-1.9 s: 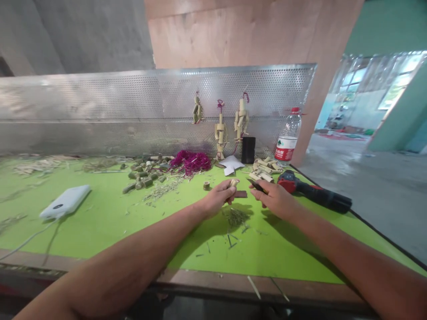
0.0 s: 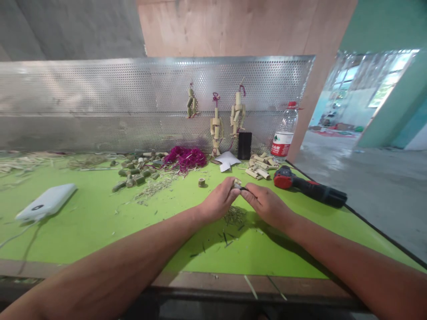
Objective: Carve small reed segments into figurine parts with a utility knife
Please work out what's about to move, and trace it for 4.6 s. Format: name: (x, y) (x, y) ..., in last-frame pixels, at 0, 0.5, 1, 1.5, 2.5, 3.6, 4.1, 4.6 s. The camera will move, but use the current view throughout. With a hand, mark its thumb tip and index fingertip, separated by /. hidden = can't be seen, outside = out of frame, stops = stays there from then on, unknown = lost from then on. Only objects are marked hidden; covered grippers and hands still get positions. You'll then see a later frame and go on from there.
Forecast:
left hand: (240, 188)/(237, 192) (241, 188)/(242, 184) (241, 189)/(243, 188) (241, 189)/(243, 184) (242, 188)/(245, 187) (242, 189)/(246, 186) (243, 187)/(239, 193) (242, 189)/(244, 187)

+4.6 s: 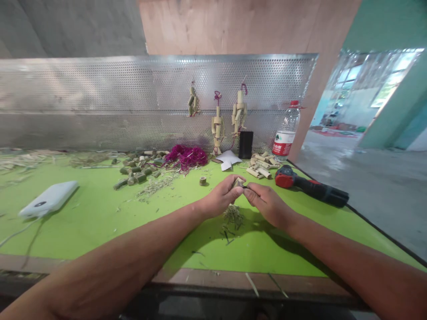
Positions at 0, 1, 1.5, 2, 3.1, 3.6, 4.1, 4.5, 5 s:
small pale reed segment: (239, 182) (236, 180) (232, 177) (239, 180) stops
left hand: (244, 188)/(246, 185) (244, 182)/(242, 186) (234, 176)/(238, 175) (244, 187)/(249, 180) (244, 186)/(245, 183) (243, 185)/(241, 187) (243, 184)/(241, 189) (245, 186)/(245, 186) (245, 187)/(245, 187)
right hand: (243, 190)/(251, 201) (246, 186)/(254, 195) (244, 187)/(248, 191) (242, 190)/(250, 198) stops

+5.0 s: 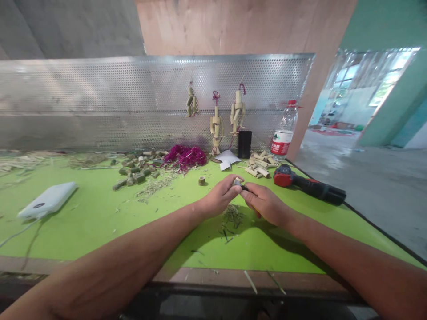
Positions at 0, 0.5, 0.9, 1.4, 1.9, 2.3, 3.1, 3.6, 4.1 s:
small pale reed segment: (238, 181) (237, 181) (237, 181) (237, 181) (236, 181) (236, 182) (236, 182) (236, 182) (229, 180)
yellow and black utility knife: (246, 189) (246, 189) (246, 189) (246, 189) (248, 188) (246, 189) (246, 189) (247, 189) (256, 183)
left hand: (243, 186)/(244, 186) (242, 186)/(244, 187) (243, 186)/(245, 183) (242, 187)/(244, 183) (243, 185)/(240, 189) (242, 186)/(242, 183) (242, 185)/(241, 184) (242, 186)/(241, 184) (232, 176)/(239, 176)
right hand: (240, 192)/(249, 200) (240, 191)/(249, 201) (239, 191)/(250, 200) (240, 192)/(248, 201) (241, 190)/(249, 199) (240, 191)/(246, 201) (240, 190)/(249, 200) (241, 190)/(250, 200) (242, 187)/(251, 187)

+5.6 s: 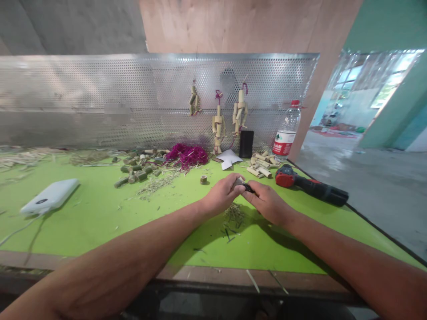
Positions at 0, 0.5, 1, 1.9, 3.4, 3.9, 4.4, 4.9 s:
left hand: (245, 185)/(243, 184) (245, 185)/(248, 176) (245, 185)/(245, 185) (245, 185)/(247, 182) (245, 185)/(244, 187) (246, 186)/(244, 187) (246, 187)/(245, 182) (246, 186)/(246, 186)

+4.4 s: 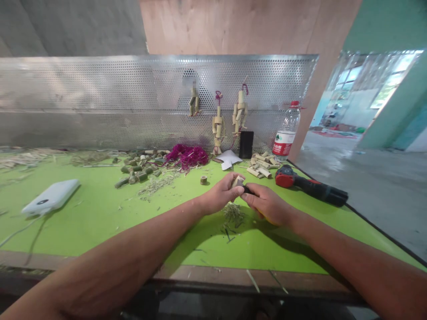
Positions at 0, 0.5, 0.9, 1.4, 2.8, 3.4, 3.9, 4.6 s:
yellow and black utility knife: (248, 190) (248, 190) (248, 190) (250, 187) (260, 187) (260, 179) (259, 179) (248, 189)
left hand: (246, 188)/(245, 182) (246, 187)/(245, 187) (246, 186)/(246, 183) (244, 184)/(238, 189) (242, 194)/(241, 188) (239, 186)/(242, 182) (235, 182)/(242, 175) (246, 190)/(245, 189)
right hand: (241, 194)/(246, 202) (241, 192)/(244, 198) (241, 192)/(249, 199) (242, 190)/(251, 197) (259, 192)/(258, 190) (255, 183)/(251, 181) (252, 184)/(248, 176) (242, 192)/(247, 200)

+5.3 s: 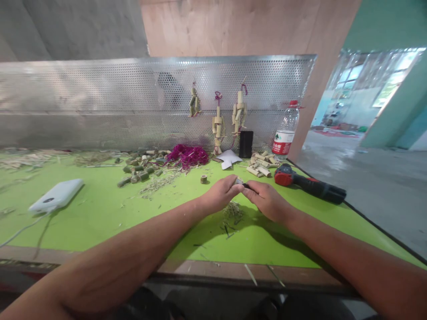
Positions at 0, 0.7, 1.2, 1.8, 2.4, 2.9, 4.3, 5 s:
left hand: (244, 185)/(236, 190) (244, 183)/(236, 190) (245, 184)/(238, 190) (246, 184)/(238, 189) (245, 183)/(238, 188) (246, 184)/(238, 188) (247, 186)/(245, 187) (245, 185)/(245, 184)
right hand: (241, 189)/(251, 198) (241, 189)/(250, 198) (240, 188)/(251, 198) (241, 188)/(251, 199) (241, 188)/(252, 198) (241, 188)/(251, 199) (241, 188)/(241, 194) (241, 188)/(245, 199)

